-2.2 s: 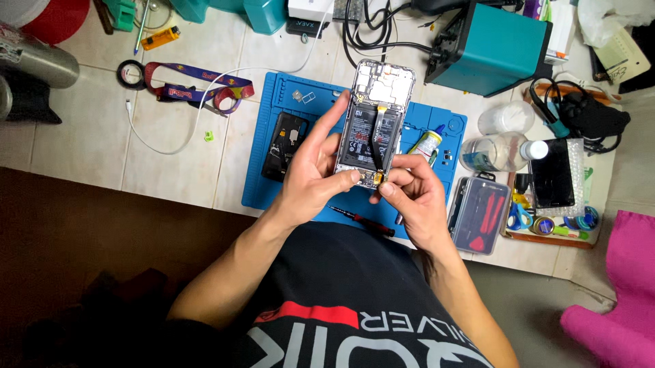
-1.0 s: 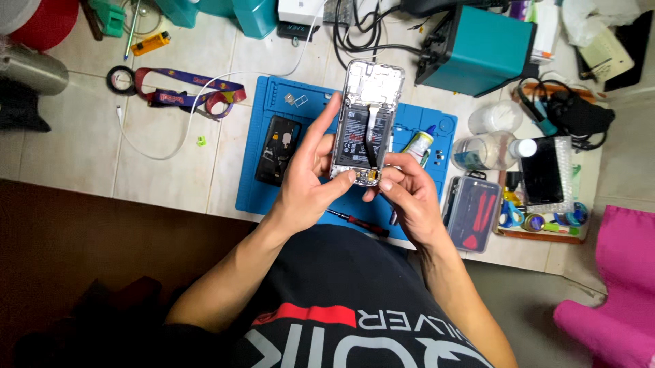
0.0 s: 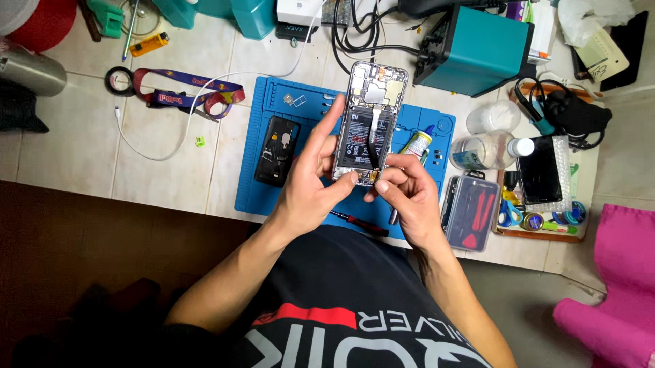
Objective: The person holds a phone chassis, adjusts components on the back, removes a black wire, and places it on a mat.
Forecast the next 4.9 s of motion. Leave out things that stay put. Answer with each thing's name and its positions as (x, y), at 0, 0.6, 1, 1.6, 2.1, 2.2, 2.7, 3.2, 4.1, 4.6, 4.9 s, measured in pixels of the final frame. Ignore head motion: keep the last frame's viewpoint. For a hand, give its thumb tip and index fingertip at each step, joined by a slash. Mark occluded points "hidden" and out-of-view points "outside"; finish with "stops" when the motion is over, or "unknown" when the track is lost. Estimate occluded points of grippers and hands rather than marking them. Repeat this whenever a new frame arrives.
open smartphone chassis with battery: (369, 124) (369, 124) (369, 123) (368, 125) (365, 126) (365, 127) (365, 129) (365, 129) (375, 161) (360, 173) (360, 172)
left hand: (354, 175)/(339, 102) (354, 178)/(338, 102) (353, 177)/(338, 102) (354, 175)/(340, 108) (349, 175)/(339, 112) (350, 177)/(339, 113) (353, 178)/(339, 111) (353, 181)/(338, 111) (357, 209)/(349, 138) (341, 153)/(343, 153) (335, 151)/(346, 151)
right hand: (380, 186)/(385, 159) (385, 186)/(384, 160) (384, 184)/(385, 159) (384, 182)/(385, 159) (383, 182)/(384, 159) (382, 182)/(383, 160) (380, 183)/(384, 161) (381, 185)/(382, 162) (399, 177)/(392, 170) (380, 182)/(376, 179) (380, 180)/(374, 177)

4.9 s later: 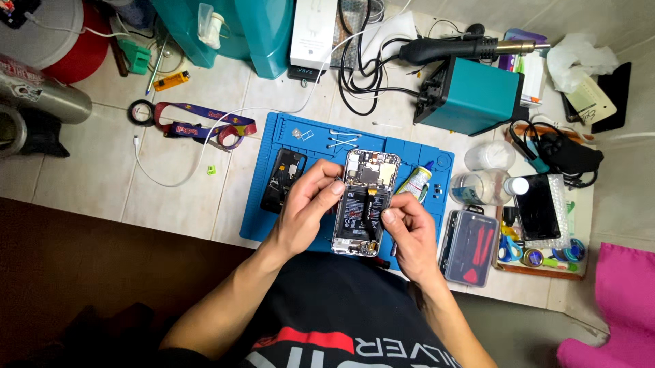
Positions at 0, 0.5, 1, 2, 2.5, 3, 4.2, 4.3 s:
left hand: (343, 183)/(352, 183) (345, 181)/(359, 181) (361, 202)/(355, 179) (359, 210)/(352, 188) stops
right hand: (384, 210)/(378, 208) (388, 210)/(384, 206) (386, 210)/(381, 208) (382, 170)/(386, 168) (376, 169)/(381, 168) (368, 172)/(378, 173) (370, 170)/(375, 166) (371, 169)/(377, 165)

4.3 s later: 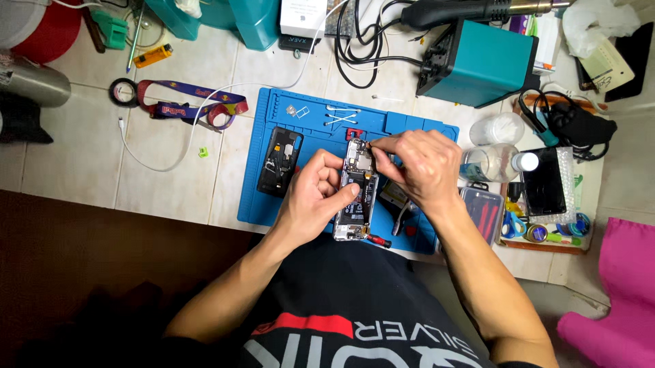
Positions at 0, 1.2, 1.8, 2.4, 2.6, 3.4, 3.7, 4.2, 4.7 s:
open smartphone chassis with battery: (356, 190) (359, 190) (367, 196) (372, 202) (369, 188) (348, 188) (348, 184) (348, 189) (344, 191)
left hand: (355, 189)/(345, 169) (357, 189)/(349, 169) (360, 199)/(351, 178) (361, 207)/(353, 185) (358, 190)/(352, 172) (342, 187)/(336, 171) (344, 183)/(338, 167) (345, 187)/(342, 172) (344, 182)/(342, 168)
right hand: (371, 148)/(378, 144) (376, 149)/(379, 150) (385, 171)/(385, 161) (389, 181)/(407, 170) (385, 167)/(409, 148) (360, 163)/(365, 151) (361, 155)/(364, 147) (359, 157)/(361, 150) (354, 160)/(357, 152)

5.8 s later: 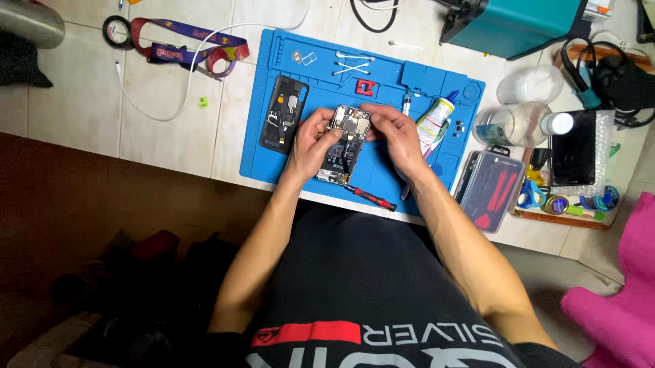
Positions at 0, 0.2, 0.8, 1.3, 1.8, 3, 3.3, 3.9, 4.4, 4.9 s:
open smartphone chassis with battery: (344, 145) (343, 146) (349, 147) (354, 145) (352, 150) (354, 149) (351, 146) (351, 167) stops
left hand: (344, 128)/(343, 117) (343, 129)/(343, 117) (343, 138)/(342, 128) (347, 141)/(344, 126) (350, 147)/(346, 129) (351, 147)/(346, 131) (344, 135)/(343, 122) (344, 156)/(343, 140) (348, 163)/(345, 147) (346, 152)/(349, 136)
right hand: (372, 117)/(364, 106) (373, 117)/(365, 105) (375, 119)/(375, 108) (369, 124)/(380, 107) (367, 131)/(385, 112) (371, 131)/(390, 109) (389, 124)/(407, 107) (383, 131)/(384, 114) (375, 138)/(391, 122) (388, 135)/(383, 120)

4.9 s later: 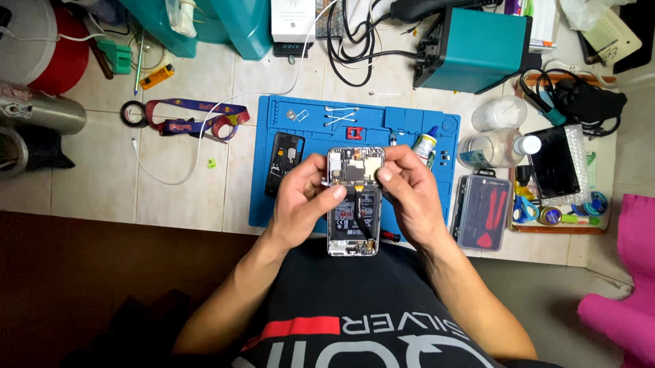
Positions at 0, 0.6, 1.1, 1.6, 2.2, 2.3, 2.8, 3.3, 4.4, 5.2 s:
open smartphone chassis with battery: (354, 200) (353, 187) (352, 183) (349, 181) (345, 168) (345, 166) (355, 159) (350, 154) (337, 149) (334, 148)
left hand: (345, 188)/(346, 174) (343, 172)/(348, 154) (342, 168)/(347, 153) (336, 167)/(342, 148) (334, 153)/(340, 135) (335, 152)/(339, 135) (349, 168)/(346, 132) (360, 189)/(357, 158) (351, 180)/(340, 150) (348, 177)/(335, 149)
right hand: (380, 169)/(373, 156) (382, 178)/(375, 156) (381, 181)/(374, 154) (381, 184)/(373, 155) (380, 191)/(375, 164) (384, 190)/(374, 171) (384, 196)/(381, 170) (383, 192)/(385, 160) (360, 189)/(365, 181) (359, 184)/(359, 184)

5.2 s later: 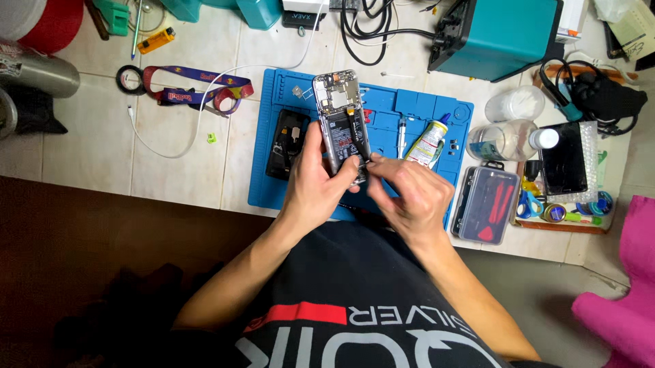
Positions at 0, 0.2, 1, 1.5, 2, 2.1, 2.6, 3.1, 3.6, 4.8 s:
open smartphone chassis with battery: (343, 129) (343, 129) (366, 160) (367, 161) (372, 161) (372, 162) (371, 163) (370, 167) (370, 164) (368, 161)
left hand: (356, 161)/(343, 131) (356, 158)/(345, 128) (366, 189)/(363, 157) (363, 195)/(358, 161) (364, 194)/(360, 165) (364, 194)/(360, 165) (365, 197)/(360, 166) (367, 200)/(360, 169) (368, 197)/(359, 169) (367, 189)/(363, 163)
right hand: (367, 169)/(368, 169) (376, 165)/(375, 168) (396, 156)/(420, 140) (390, 150)/(410, 141) (395, 146)/(411, 143) (395, 147)/(409, 143) (397, 147)/(407, 143) (400, 151)/(404, 135) (396, 150)/(415, 141) (401, 161)/(403, 139)

